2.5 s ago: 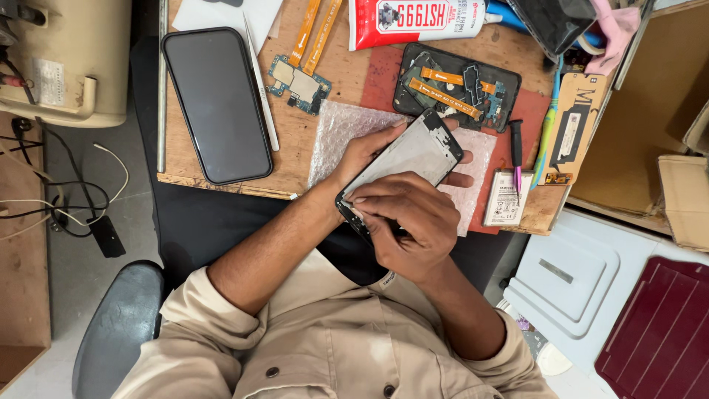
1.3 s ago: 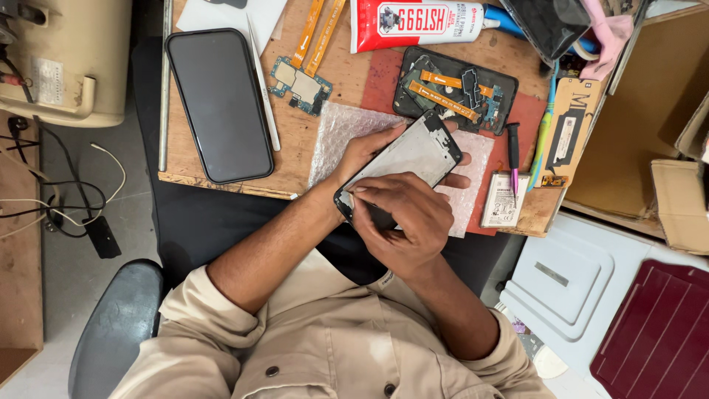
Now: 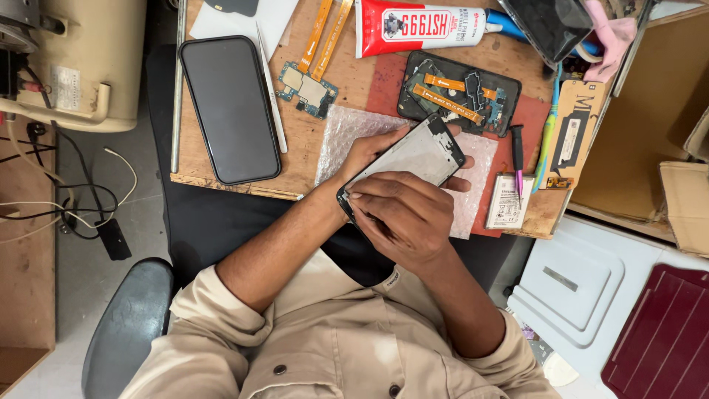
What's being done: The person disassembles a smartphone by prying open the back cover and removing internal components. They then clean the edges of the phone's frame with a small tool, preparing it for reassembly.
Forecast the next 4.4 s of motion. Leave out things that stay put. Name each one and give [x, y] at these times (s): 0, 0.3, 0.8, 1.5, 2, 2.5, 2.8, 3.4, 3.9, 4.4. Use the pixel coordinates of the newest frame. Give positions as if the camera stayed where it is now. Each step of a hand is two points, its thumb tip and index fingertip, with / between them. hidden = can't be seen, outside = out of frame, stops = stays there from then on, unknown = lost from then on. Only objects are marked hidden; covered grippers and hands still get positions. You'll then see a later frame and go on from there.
small thin metal blade tool: hidden [357, 191] hidden hidden hidden [407, 192] [398, 181] [380, 160] hidden hidden
left hand: [407, 124]/[459, 135] [405, 124]/[457, 135] [410, 126]/[459, 136] [410, 128]/[449, 139] [408, 129]/[443, 142] [408, 127]/[442, 137] [407, 123]/[460, 132] [399, 134]/[423, 145] [409, 130]/[436, 139] [402, 134]/[426, 145]
right hand: [348, 195]/[362, 196] [363, 193]/[370, 188] [354, 203]/[350, 187] [359, 206]/[351, 181] [378, 206]/[374, 193] [428, 243]/[431, 220] [569, 260]/[547, 251] [379, 169]/[377, 148] [374, 200]/[354, 180] [386, 181]/[386, 173]

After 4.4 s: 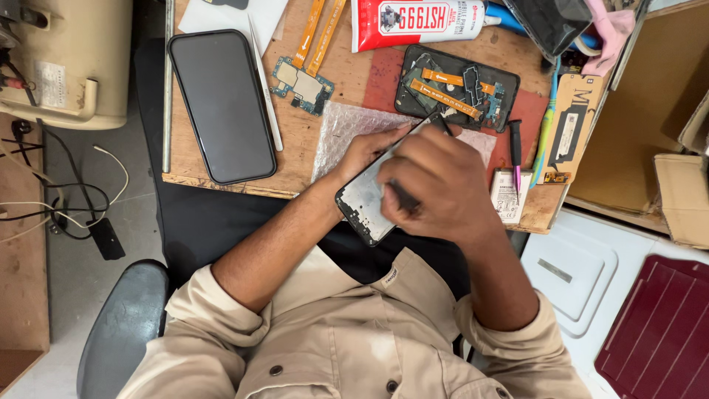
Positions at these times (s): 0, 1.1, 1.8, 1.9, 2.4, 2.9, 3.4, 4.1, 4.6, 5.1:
left hand: [400, 128]/[425, 139] [408, 124]/[447, 131] [406, 124]/[448, 130] [406, 123]/[449, 131] [406, 122]/[456, 131] [407, 122]/[456, 132] [402, 119]/[456, 128] [407, 120]/[457, 131] [405, 122]/[456, 132] [401, 127]/[436, 136]
right hand: [384, 176]/[385, 168] [372, 184]/[378, 153] [369, 186]/[373, 174] [367, 188]/[371, 176] [370, 179]/[376, 172] [369, 185]/[374, 182] [361, 202]/[369, 192] [365, 186]/[372, 183] [361, 185]/[366, 177] [391, 180]/[386, 154]

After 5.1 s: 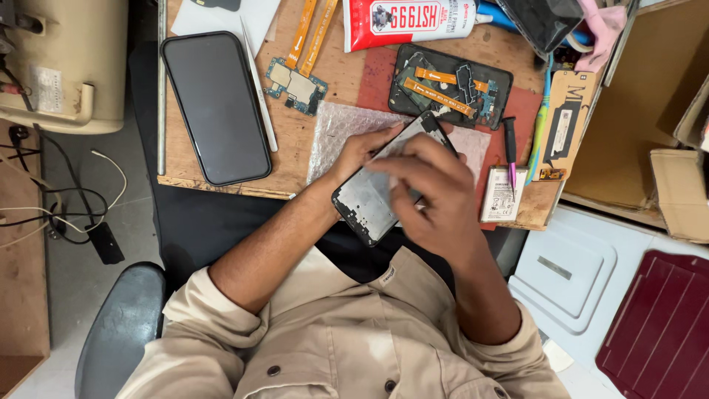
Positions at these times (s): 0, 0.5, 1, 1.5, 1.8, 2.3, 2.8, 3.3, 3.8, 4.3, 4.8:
right hand: [385, 180]/[380, 154] [366, 194]/[350, 175] [364, 188]/[367, 175] [366, 195]/[351, 177] [374, 200]/[358, 184] [366, 191]/[359, 172] [384, 187]/[390, 176] [370, 200]/[355, 183] [377, 187]/[373, 178] [366, 192]/[357, 177] [370, 202]/[359, 186]

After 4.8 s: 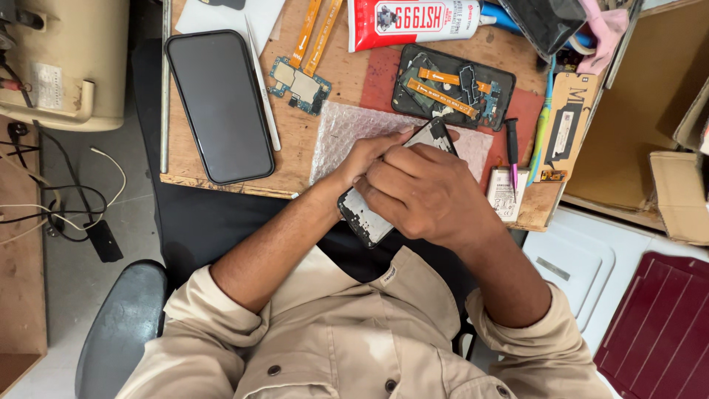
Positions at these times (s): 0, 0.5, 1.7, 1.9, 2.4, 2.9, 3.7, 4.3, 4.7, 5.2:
left hand: [411, 130]/[443, 138] [404, 131]/[432, 141] [407, 136]/[442, 146] [410, 130]/[444, 142] [401, 131]/[430, 137] [401, 134]/[426, 143] [408, 132]/[438, 141] [403, 134]/[423, 150] [410, 133]/[443, 143] [409, 131]/[440, 142]
right hand: [374, 200]/[364, 184] [380, 188]/[374, 175] [371, 194]/[373, 180] [378, 189]/[380, 180] [369, 188]/[372, 167] [368, 184]/[370, 166] [387, 197]/[371, 178] [385, 196]/[377, 185] [383, 195]/[375, 177] [401, 201]/[398, 193]

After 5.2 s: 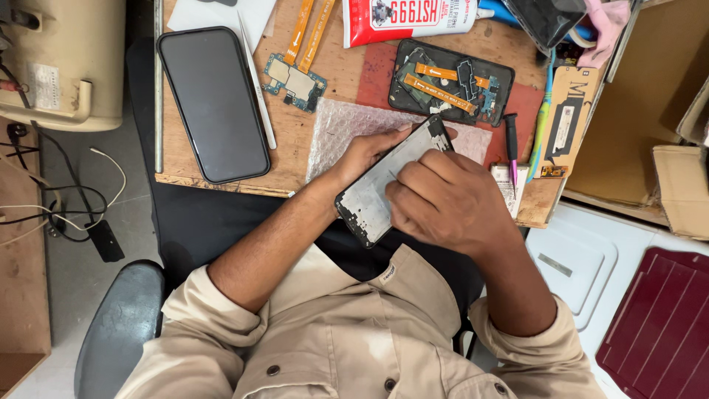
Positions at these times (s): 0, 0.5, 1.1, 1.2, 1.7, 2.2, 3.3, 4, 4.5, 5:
small thin metal blade tool: hidden hidden [387, 146] [395, 142] hidden hidden [388, 150] [403, 143] hidden hidden
left hand: [406, 127]/[438, 139] [404, 127]/[434, 139] [397, 136]/[422, 144] [397, 137]/[422, 142] [393, 132]/[424, 137] [399, 132]/[432, 136] [395, 133]/[423, 136] [392, 132]/[412, 139] [406, 130]/[441, 137] [396, 139]/[417, 145]
right hand: [398, 198]/[395, 190] [413, 177]/[419, 161] [371, 172]/[373, 159] [373, 171]/[375, 160] [368, 169]/[369, 157] [372, 176]/[368, 165] [375, 170]/[374, 159] [385, 167]/[383, 153] [391, 184]/[377, 166] [388, 175]/[386, 161]

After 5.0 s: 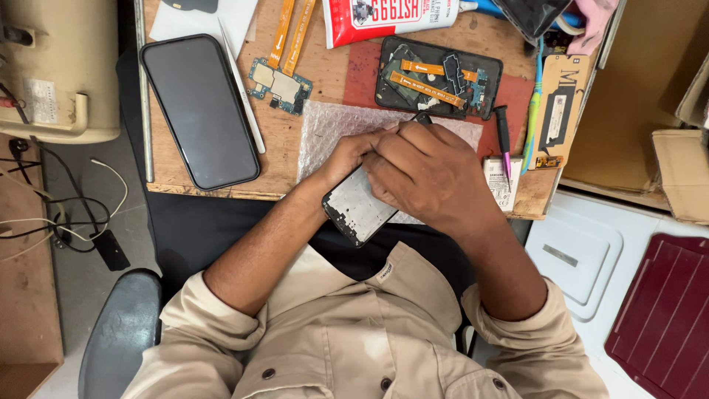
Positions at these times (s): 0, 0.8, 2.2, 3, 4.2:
left hand: [385, 134]/[406, 140] [389, 122]/[425, 130] [383, 124]/[415, 131] [387, 124]/[425, 130] [381, 129]/[413, 137]
right hand: [374, 172]/[369, 158] [402, 213]/[399, 199] [369, 163]/[371, 158] [378, 169]/[369, 164] [350, 177]/[357, 169]

